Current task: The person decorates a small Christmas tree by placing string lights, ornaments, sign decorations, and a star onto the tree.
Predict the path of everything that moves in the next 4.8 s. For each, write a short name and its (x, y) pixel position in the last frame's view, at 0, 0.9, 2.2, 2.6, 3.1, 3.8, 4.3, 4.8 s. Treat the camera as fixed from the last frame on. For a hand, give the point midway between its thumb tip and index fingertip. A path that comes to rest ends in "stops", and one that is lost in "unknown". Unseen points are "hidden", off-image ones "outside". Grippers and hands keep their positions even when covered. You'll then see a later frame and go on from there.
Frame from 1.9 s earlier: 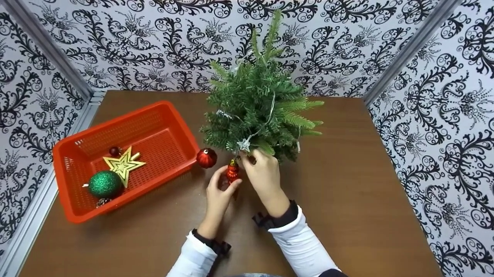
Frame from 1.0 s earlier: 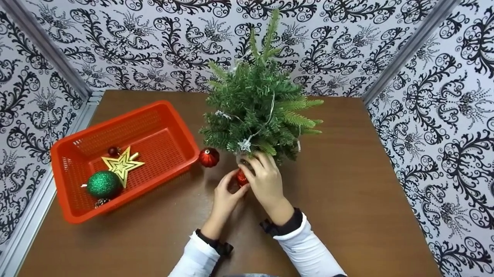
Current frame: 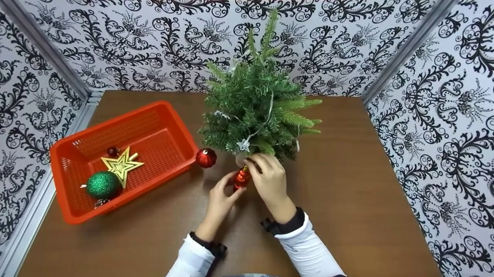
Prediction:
green glitter ball ornament: (103, 185) hidden (115, 167) (146, 153) (196, 171) (240, 205) stops
left hand: (242, 182) (104, 154) (119, 167) (150, 151) (202, 171) (245, 211) (237, 207) (238, 203)
right hand: (247, 161) (248, 162) (249, 162) (247, 163) (246, 167) (245, 196) (249, 198) (250, 205)

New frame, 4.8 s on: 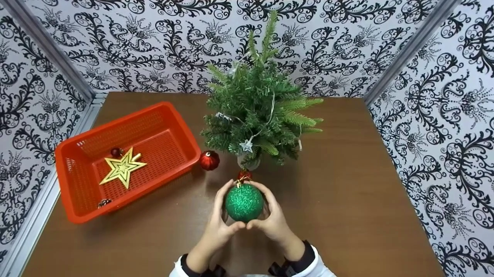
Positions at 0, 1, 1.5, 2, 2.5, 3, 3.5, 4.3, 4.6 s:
green glitter ball ornament: (245, 203) (243, 205) (244, 206) (246, 207) (246, 207) (251, 213) (252, 215) (249, 204) (250, 199)
left hand: (239, 203) (244, 203) (246, 205) (248, 206) (247, 207) (253, 213) (254, 216) (251, 203) (252, 198)

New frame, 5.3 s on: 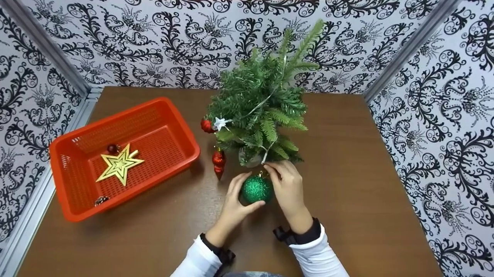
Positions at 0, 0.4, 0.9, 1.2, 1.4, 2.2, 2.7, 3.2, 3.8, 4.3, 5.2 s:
green glitter ball ornament: (257, 190) (254, 190) (258, 192) (257, 193) (256, 194) (264, 181) (265, 178) (260, 181) (258, 183) (258, 184) (263, 184)
pine cone ornament: (101, 201) (101, 201) (101, 201) (101, 201) (101, 201) (101, 201) (101, 201) hidden hidden hidden (115, 162)
left hand: (259, 189) (259, 190) (261, 192) (260, 193) (259, 194) (231, 182) (143, 136) (119, 189) (110, 199) (108, 196) (117, 164)

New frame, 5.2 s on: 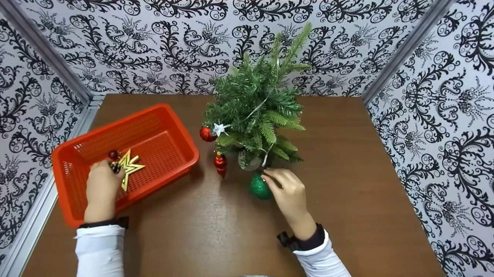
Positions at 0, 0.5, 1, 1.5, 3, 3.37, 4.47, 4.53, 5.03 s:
green glitter ball ornament: (261, 186) (255, 186) (256, 187) (260, 188) (257, 193) (260, 194) stops
pine cone ornament: (116, 168) (159, 162) (207, 178) (222, 184) (224, 187) (224, 187) (222, 186) stops
left hand: (118, 170) (164, 163) (212, 179) (226, 186) stops
right hand: (264, 176) (264, 177) (264, 178) (263, 180) (263, 186) (261, 187) (316, 153) (316, 152) (284, 150)

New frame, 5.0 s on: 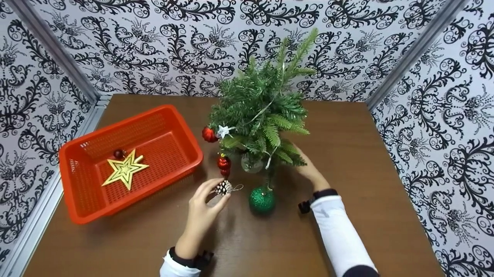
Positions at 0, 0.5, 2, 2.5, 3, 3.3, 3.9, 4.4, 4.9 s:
pine cone ornament: (223, 188) (223, 188) (216, 188) (221, 192) (225, 195) (231, 195) (239, 198) (243, 200) (247, 200)
left hand: (228, 190) (227, 190) (220, 191) (226, 193) (231, 196) (235, 198) (244, 201) (248, 203) (251, 202)
right hand: (288, 154) (287, 189) unknown

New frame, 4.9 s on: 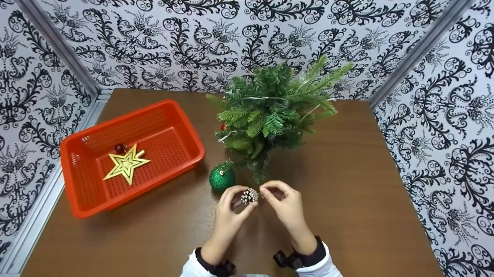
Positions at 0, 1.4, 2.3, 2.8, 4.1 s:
pine cone ornament: (249, 196) (252, 185) (251, 186) (252, 188) (258, 186)
left hand: (254, 198) (254, 186) (254, 188) (253, 190) (141, 133)
right hand: (262, 190) (261, 180) stops

